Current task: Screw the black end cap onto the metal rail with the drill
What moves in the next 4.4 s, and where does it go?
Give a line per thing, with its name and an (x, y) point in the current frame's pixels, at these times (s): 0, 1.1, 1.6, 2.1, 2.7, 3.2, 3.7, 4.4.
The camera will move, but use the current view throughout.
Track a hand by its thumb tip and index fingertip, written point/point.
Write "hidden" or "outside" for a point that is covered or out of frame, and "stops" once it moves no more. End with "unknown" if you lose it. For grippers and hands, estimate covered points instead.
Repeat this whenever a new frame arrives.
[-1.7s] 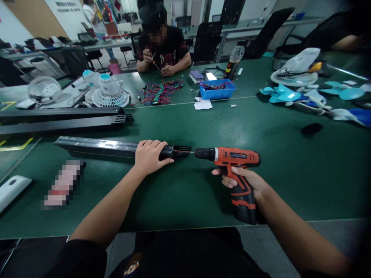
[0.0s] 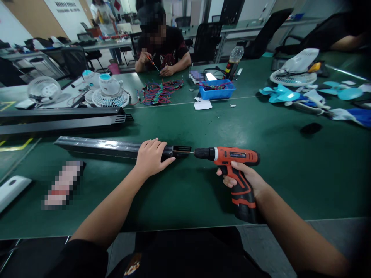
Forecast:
right hand: (227, 162)/(219, 172) (226, 163)/(220, 171) (226, 163)/(221, 171) (226, 163)/(221, 172) (231, 166)/(219, 169) (236, 168)/(223, 168) (232, 164)/(222, 171) (232, 164)/(224, 170)

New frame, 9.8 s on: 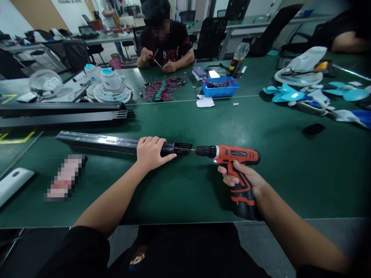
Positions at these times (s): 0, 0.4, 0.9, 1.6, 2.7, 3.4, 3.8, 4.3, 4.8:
right hand: (232, 162)/(226, 168) (231, 162)/(224, 169) (231, 163)/(223, 172) (233, 163)/(222, 170) (232, 163)/(223, 166) (230, 161)/(221, 165) (230, 161)/(223, 167) (229, 163)/(217, 167) (232, 163)/(223, 166)

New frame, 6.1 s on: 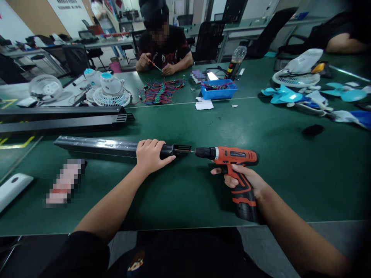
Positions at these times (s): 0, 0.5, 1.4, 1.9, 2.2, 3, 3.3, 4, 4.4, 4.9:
right hand: (229, 166)/(219, 170) (228, 167)/(217, 167) (229, 168)/(225, 170) (229, 168)/(226, 170) (229, 168)/(226, 170) (229, 167)/(224, 172) (229, 167)/(223, 171) (228, 161)/(219, 172) (225, 162)/(218, 172) (230, 167)/(221, 168)

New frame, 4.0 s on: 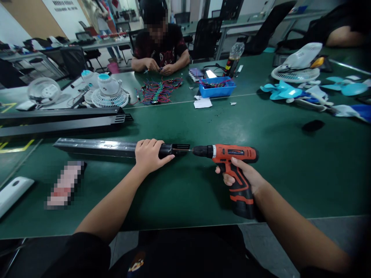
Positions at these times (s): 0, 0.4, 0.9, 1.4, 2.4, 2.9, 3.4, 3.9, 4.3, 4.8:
right hand: (227, 159)/(219, 170) (224, 161)/(217, 170) (229, 165)/(220, 167) (229, 164)/(222, 169) (228, 161)/(217, 169) (228, 162)/(217, 169) (229, 162)/(223, 168) (230, 162)/(224, 167) (228, 164)/(219, 169) (228, 166)/(223, 168)

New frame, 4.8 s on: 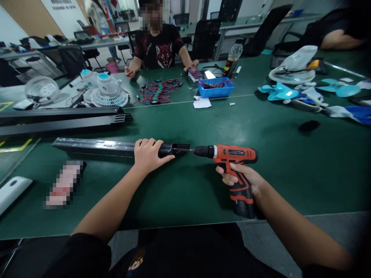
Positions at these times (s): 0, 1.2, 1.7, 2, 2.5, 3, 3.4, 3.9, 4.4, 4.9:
orange and black cordless drill: (234, 165) (235, 166) (235, 165) (235, 165) (236, 165) (237, 161) (238, 154) (238, 156) (239, 159) (238, 162)
right hand: (227, 165)/(223, 167) (228, 164)/(222, 166) (225, 165)/(215, 164) (227, 165)/(215, 164) (229, 165)/(222, 166) (233, 159)/(222, 160) (235, 144)/(225, 153) (233, 144)/(223, 153) (236, 148)/(222, 154) (237, 151)/(222, 157)

